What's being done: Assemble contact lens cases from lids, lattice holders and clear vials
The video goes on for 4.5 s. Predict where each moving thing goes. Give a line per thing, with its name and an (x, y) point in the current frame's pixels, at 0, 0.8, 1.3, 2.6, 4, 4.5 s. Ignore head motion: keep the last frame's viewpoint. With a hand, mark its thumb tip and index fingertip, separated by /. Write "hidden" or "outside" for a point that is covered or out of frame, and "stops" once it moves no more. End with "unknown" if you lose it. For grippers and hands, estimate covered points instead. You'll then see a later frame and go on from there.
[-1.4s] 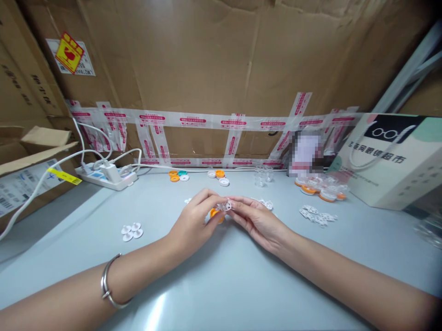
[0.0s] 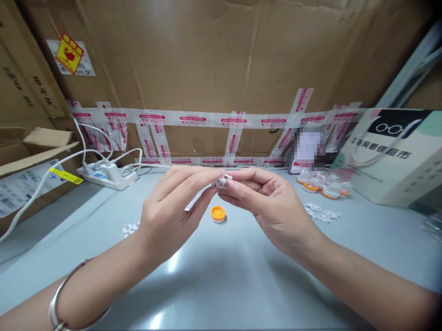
white lattice lens holder with clear stem: (222, 182) (224, 191) (221, 194) (223, 188) (248, 172) (235, 186)
left hand: (211, 185)/(225, 177) (218, 197)/(229, 191) (218, 200)/(223, 196) (224, 191)/(227, 195) unknown
right hand: (229, 185)/(225, 178) (225, 194)/(226, 190) (222, 196)/(226, 193) (227, 195)/(217, 179) (251, 167)/(249, 164) (237, 179)/(231, 175)

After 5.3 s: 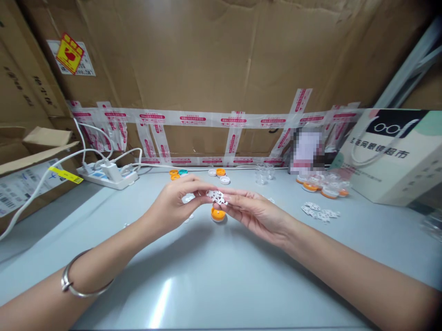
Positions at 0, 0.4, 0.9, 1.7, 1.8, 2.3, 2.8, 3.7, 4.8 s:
white lattice lens holder with clear stem: (220, 198) (221, 197) (223, 196) (224, 172) (224, 182) (226, 185) (222, 187) (215, 190) (210, 180)
orange and white case lid: (218, 214) (218, 214) (218, 214) (218, 214) (218, 214) (218, 214) (218, 214) (218, 214) (219, 196)
left hand: (211, 197)/(220, 190) (213, 200)/(224, 192) (215, 199)/(227, 191) (220, 180)/(229, 168) (220, 186)/(229, 175) (214, 194)/(226, 183) (214, 193)/(226, 183) (216, 193)/(220, 183) (212, 186)/(213, 166)
right hand: (225, 197)/(215, 190) (225, 194)/(218, 192) (227, 191)/(220, 192) (229, 172)/(223, 170) (228, 180)/(224, 178) (220, 188)/(219, 182) (220, 188)/(218, 185) (220, 188)/(213, 195) (215, 206)/(211, 191)

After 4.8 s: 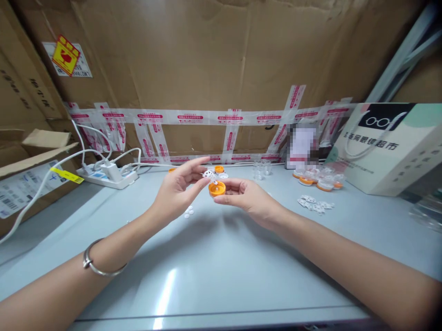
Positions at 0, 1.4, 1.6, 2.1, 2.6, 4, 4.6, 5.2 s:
white lattice lens holder with clear stem: (209, 175) (219, 179) (219, 178) (217, 181) (215, 186) (217, 199) stops
orange and white case lid: (218, 189) (217, 190) (216, 189) (215, 190) (215, 195) (217, 206) stops
left hand: (211, 181)/(211, 162) (212, 181)/(219, 177) (212, 182)/(219, 177) (213, 185)/(212, 187) (212, 186)/(210, 191) (216, 211)/(220, 204) (219, 210)/(219, 204) (220, 209)/(218, 206)
right hand: (215, 200)/(210, 186) (213, 198)/(208, 190) (212, 198)/(207, 186) (212, 202)/(208, 180) (211, 208)/(202, 186) (216, 215)/(213, 208) (218, 211)/(215, 202) (218, 212)/(218, 206)

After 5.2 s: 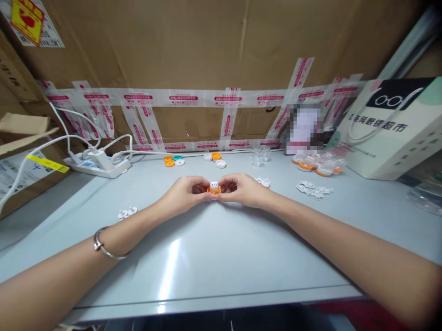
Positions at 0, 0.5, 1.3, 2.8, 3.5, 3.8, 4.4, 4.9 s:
clear plastic vial: (257, 159) (257, 159) (257, 159) (215, 183) (214, 185) (212, 186) (214, 182) (213, 180)
left hand: (216, 196)/(215, 193) (216, 184)/(217, 186) (217, 190)/(214, 173) (221, 200)/(214, 192) (220, 199)/(214, 193) (219, 199)/(216, 194) (220, 197)/(215, 192) (221, 194)/(213, 191)
right hand: (214, 199)/(215, 192) (214, 195)/(211, 194) (254, 144)/(257, 146) (217, 188)/(211, 183) (215, 190)/(213, 189) (216, 193)/(209, 193) (212, 187)/(217, 185) (212, 182)/(217, 176)

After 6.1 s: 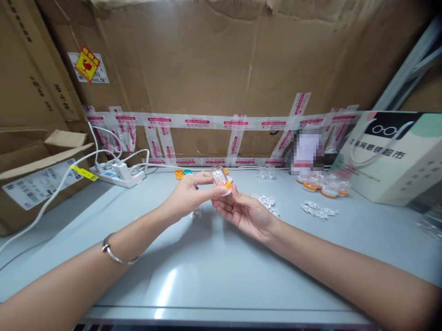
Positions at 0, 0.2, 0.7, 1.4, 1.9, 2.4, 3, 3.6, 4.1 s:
white lattice lens holder with clear stem: (219, 176) (219, 175) (222, 191) (297, 169) hidden hidden hidden hidden hidden
orange and white case lid: (226, 188) (226, 187) (217, 198) (297, 178) (294, 182) stops
clear plastic vial: (219, 177) (219, 176) (223, 190) (297, 168) (296, 173) stops
left hand: (227, 189)/(232, 187) (227, 188)/(230, 186) (227, 203)/(227, 201) (228, 202)/(225, 193) (226, 203)/(225, 196) (199, 178)/(199, 177) (146, 215)/(146, 212) (193, 207)/(197, 213) (223, 205)/(226, 211)
right hand: (227, 185)/(218, 190) (227, 185)/(216, 191) (220, 200)/(220, 190) (293, 178)/(296, 171) (290, 178)/(295, 176) (283, 162)/(283, 156) (246, 187)/(243, 191) (245, 188)/(243, 192) (239, 201)/(239, 206)

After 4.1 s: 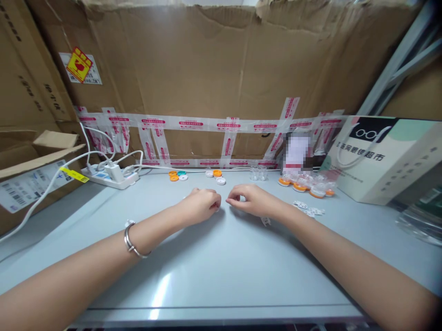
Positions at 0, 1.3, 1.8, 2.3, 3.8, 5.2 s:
orange case lid: (174, 178) (174, 177) (174, 174) (216, 204) stops
left hand: (215, 206)/(218, 211) (173, 182)/(175, 181) (180, 177)/(177, 176) (219, 210)/(222, 204) (137, 198)/(137, 197) (139, 187)/(141, 189)
right hand: (230, 201)/(230, 206) (220, 210)/(218, 208) (225, 200)/(224, 196) (231, 201)/(228, 201) (219, 210)/(216, 205) (217, 209)/(214, 204)

